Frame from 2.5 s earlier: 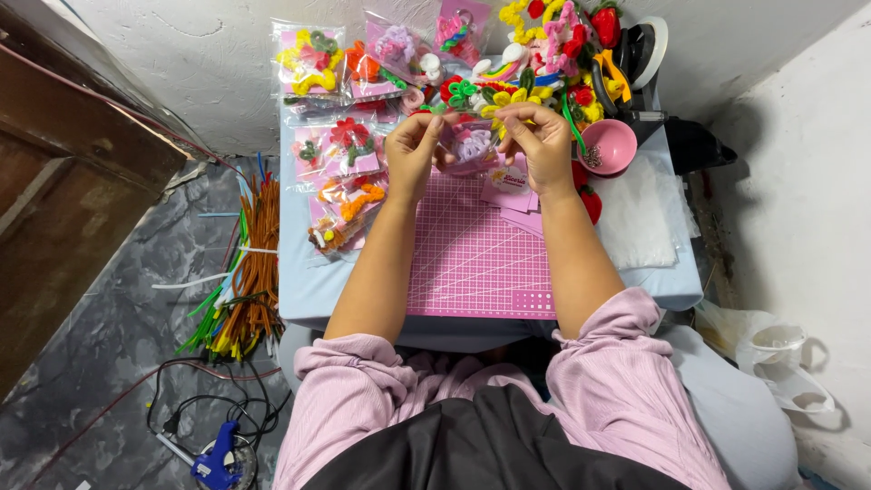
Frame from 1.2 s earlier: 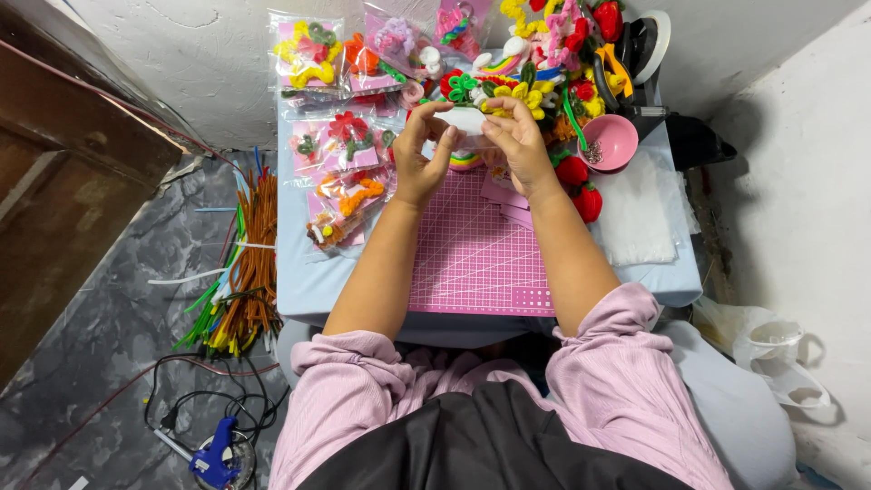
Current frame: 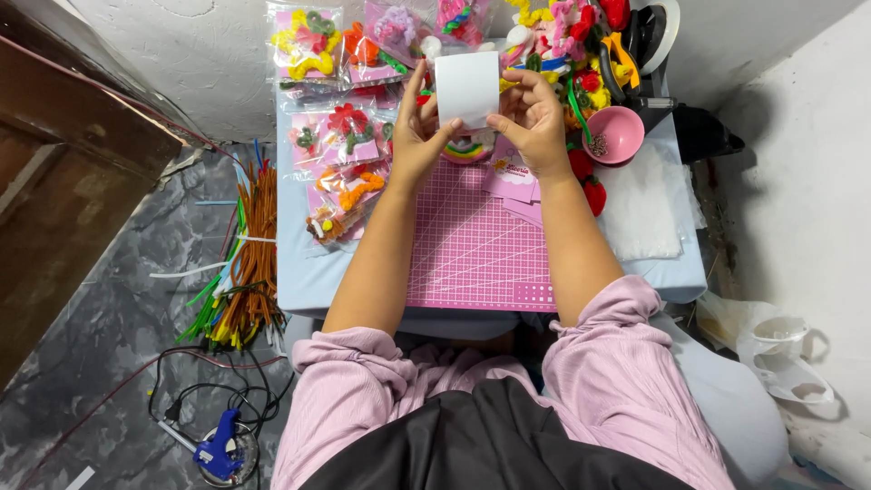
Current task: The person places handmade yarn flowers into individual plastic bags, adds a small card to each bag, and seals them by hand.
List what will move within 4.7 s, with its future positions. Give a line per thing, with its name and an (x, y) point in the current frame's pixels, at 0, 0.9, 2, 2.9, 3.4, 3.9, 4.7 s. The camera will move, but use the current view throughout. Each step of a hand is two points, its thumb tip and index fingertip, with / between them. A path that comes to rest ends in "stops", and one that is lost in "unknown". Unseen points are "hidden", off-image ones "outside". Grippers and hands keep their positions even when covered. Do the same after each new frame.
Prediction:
left hand: (462, 120)/(420, 62) (471, 138)/(449, 87) (452, 117)/(436, 81) (454, 119)/(437, 81) (457, 115)/(437, 82) (457, 116)/(437, 83) (449, 117)/(431, 81)
right hand: (485, 116)/(504, 75) (495, 119)/(508, 93) (699, 80)/(692, 70) (671, 73)/(675, 83) (650, 108)/(657, 118) (653, 113)/(657, 115) (508, 89)/(514, 77)

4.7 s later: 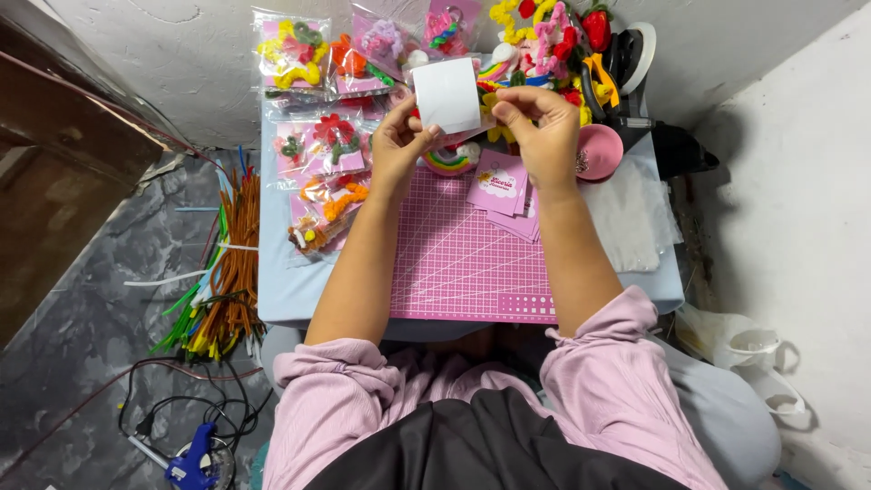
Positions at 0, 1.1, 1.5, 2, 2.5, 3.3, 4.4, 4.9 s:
bagged lilac flower with pink card: (448, 97) (463, 99) (465, 99) (463, 118) (456, 129) (459, 136) (451, 122) (403, 75)
left hand: (435, 129)/(418, 93) (455, 135)/(436, 96) (457, 136)/(439, 96) (443, 134)/(423, 87) (407, 111)/(423, 80) (406, 107)/(433, 95) (458, 142)/(445, 114) (421, 99)/(404, 86)
right hand: (493, 103)/(499, 92) (466, 136)/(481, 110) (466, 134)/(488, 118) (467, 131)/(481, 88) (461, 150)/(463, 114) (488, 109)/(490, 109) (520, 98)/(507, 100) (443, 176)/(448, 130)

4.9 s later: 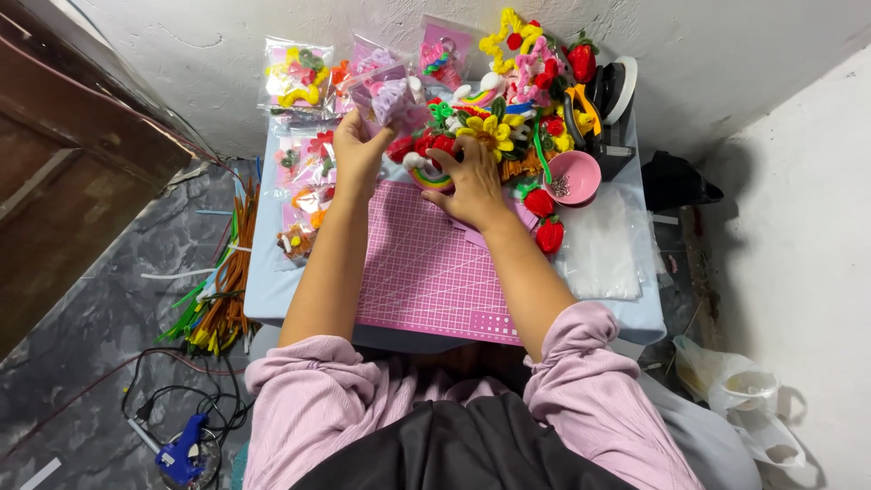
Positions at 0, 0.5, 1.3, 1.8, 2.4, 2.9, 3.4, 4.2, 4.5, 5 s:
bagged lilac flower with pink card: (385, 99) (357, 39) (288, 52) (338, 158) (354, 153) stops
yellow yarn star with red cherries: (510, 41) (510, 41) (510, 41) (510, 41) (510, 41) (510, 41) (510, 41) (506, 8) (472, 109) (461, 143)
left hand: (400, 122)/(385, 110) (368, 72)/(358, 43) (271, 77)/(256, 39) (329, 167)/(316, 149) (307, 174)/(274, 143) (285, 207)/(262, 181) (250, 220)/(254, 194) (255, 218)/(256, 192) (277, 206)/(268, 196) (451, 157)/(448, 145)
right hand: (423, 194)/(429, 151) (425, 194)/(432, 149) (425, 193)/(432, 150) (425, 194)/(431, 151) (427, 195)/(430, 153) (445, 145)/(438, 134) (553, 16)/(550, 11) (525, 5)/outside (491, 104)/(500, 114) (485, 147)/(480, 156)

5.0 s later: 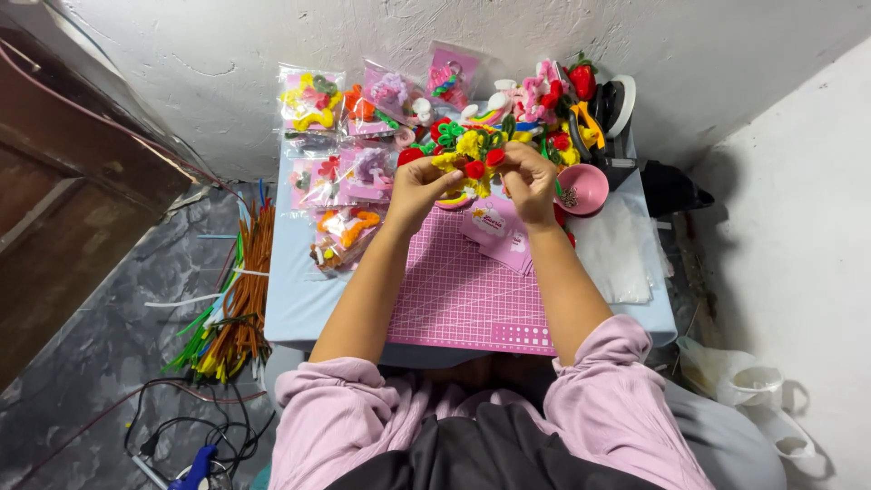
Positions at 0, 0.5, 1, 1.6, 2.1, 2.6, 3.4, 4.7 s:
yellow yarn star with red cherries: (470, 158) (470, 166) (463, 176) (458, 174) (459, 176) (460, 179) (458, 180) (460, 186)
left hand: (462, 172)/(458, 161) (465, 178)/(455, 155) (442, 162)/(445, 145) (462, 181)/(445, 140) (450, 168)/(447, 157) (456, 173)/(446, 160) (451, 170)/(442, 164) (460, 185)/(448, 159)
right hand: (496, 161)/(491, 169) (487, 160)/(501, 142) (481, 171)/(487, 152) (480, 161)/(483, 147) (463, 175)/(468, 164) (465, 170)/(469, 166) (464, 175)/(468, 171) (466, 180)/(461, 174)

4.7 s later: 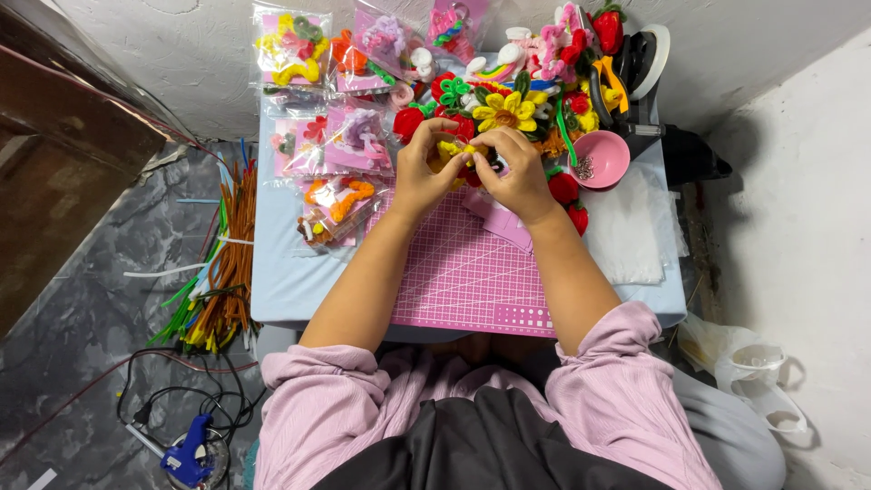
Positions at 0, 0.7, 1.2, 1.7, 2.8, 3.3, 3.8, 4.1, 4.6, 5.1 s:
yellow yarn star with red cherries: (465, 157) (459, 158) (457, 158) (459, 161) (466, 168) (470, 150) (470, 163) (470, 156) (482, 133) (456, 136)
left hand: (466, 155)/(454, 125) (463, 154)/(455, 138) (463, 152)/(447, 142) (467, 156)/(455, 150) (473, 158)/(456, 149) (464, 140)/(449, 123) (466, 148)/(465, 138) (455, 138)/(455, 130) (469, 152)/(461, 119) (454, 135)/(448, 118)
right hand: (473, 150)/(468, 143) (472, 151)/(474, 150) (467, 152)/(469, 148) (472, 154)/(474, 154) (472, 155)/(474, 163) (485, 138)/(501, 111) (472, 146)/(484, 121) (478, 140)/(482, 124) (482, 138)/(498, 113) (471, 150)/(476, 139)

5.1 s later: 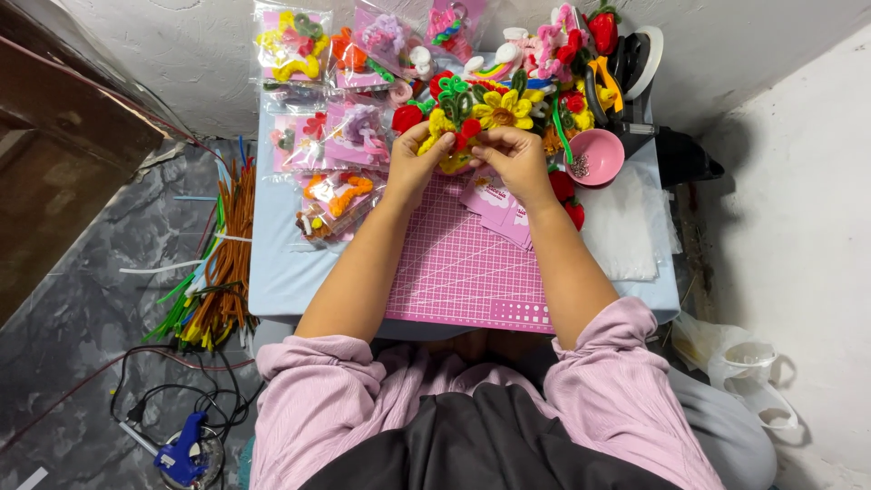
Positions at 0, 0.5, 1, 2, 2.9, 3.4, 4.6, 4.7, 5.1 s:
yellow yarn star with red cherries: (453, 133) (456, 144) (456, 150) (463, 131) (456, 153) (445, 135) stops
left hand: (451, 132)/(446, 115) (462, 136)/(455, 123) (449, 137)/(452, 129) (457, 135)/(450, 113) (467, 146)/(457, 128) (437, 124)/(424, 101) (411, 121)/(396, 106) stops
right hand: (468, 147)/(472, 136) (472, 139)/(484, 119) (469, 150)/(467, 144) (481, 133)/(490, 124) (474, 145)/(475, 133) (510, 121)/(508, 98) (640, 216)/(676, 192) (649, 207)/(669, 202) (673, 192)/(677, 179)

